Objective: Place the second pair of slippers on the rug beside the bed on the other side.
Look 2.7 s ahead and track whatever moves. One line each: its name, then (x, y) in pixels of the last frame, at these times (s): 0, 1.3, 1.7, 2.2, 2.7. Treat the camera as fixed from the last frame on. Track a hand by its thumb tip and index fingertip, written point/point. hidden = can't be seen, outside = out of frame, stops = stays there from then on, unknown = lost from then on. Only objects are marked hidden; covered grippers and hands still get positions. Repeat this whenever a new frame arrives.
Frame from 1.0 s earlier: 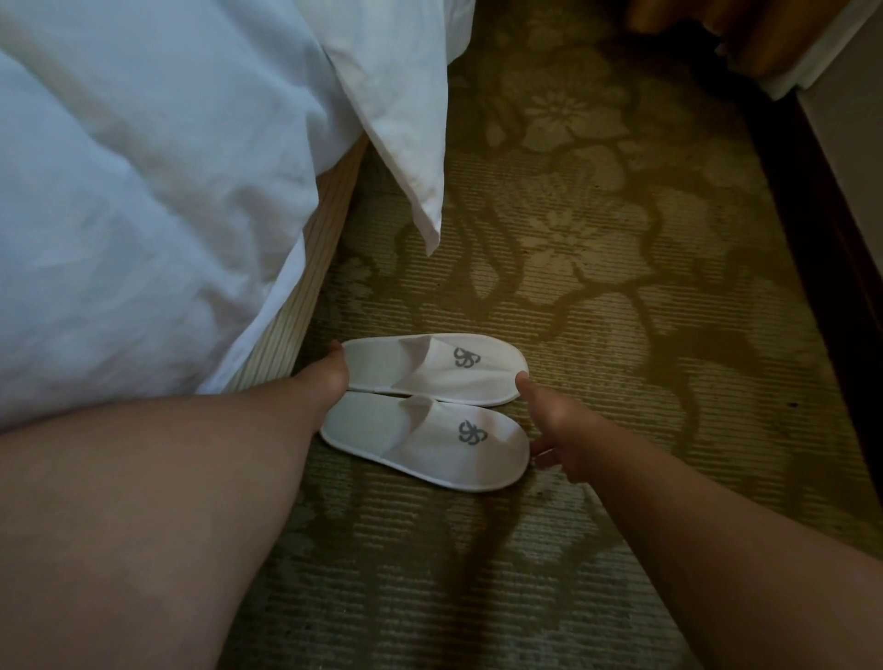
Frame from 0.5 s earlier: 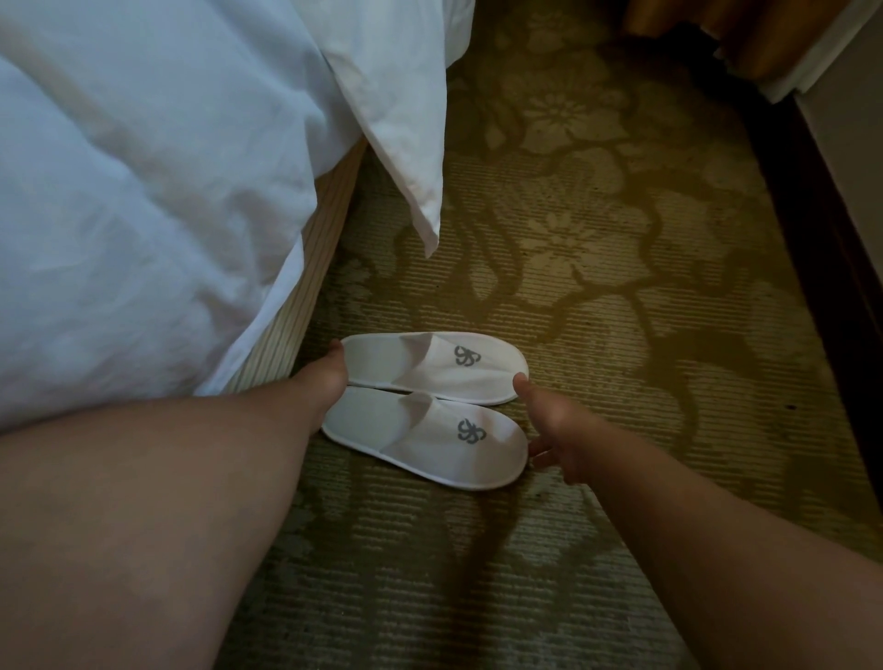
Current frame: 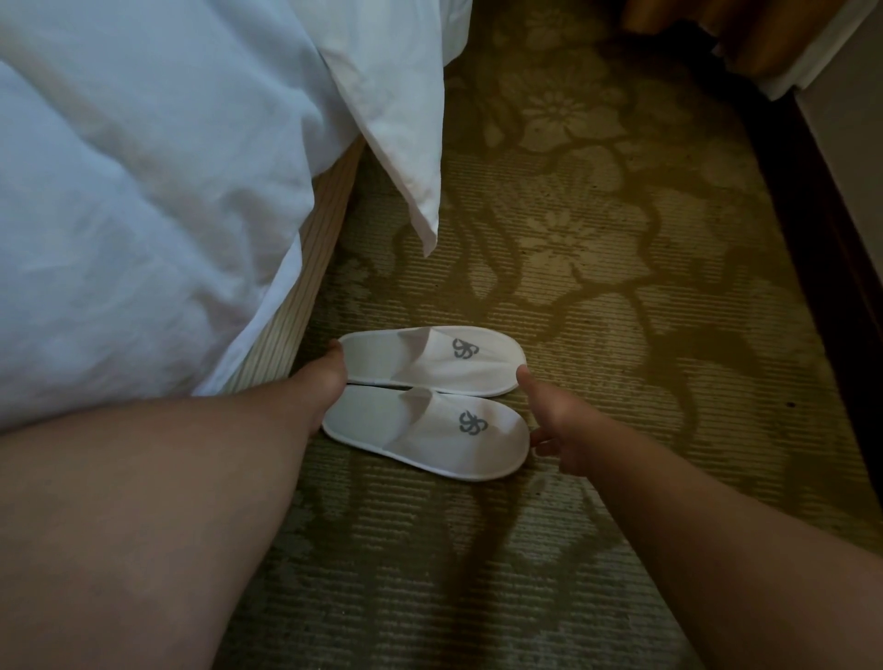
left hand: (339, 337)/(332, 376) (347, 295)/(328, 326) (333, 299)/(318, 323) (340, 299)/(327, 326) (364, 308)/(344, 337)
right hand: (520, 365)/(525, 396) (531, 307)/(545, 350) (525, 299)/(533, 341) (522, 299)/(529, 338) (523, 292)/(533, 337)

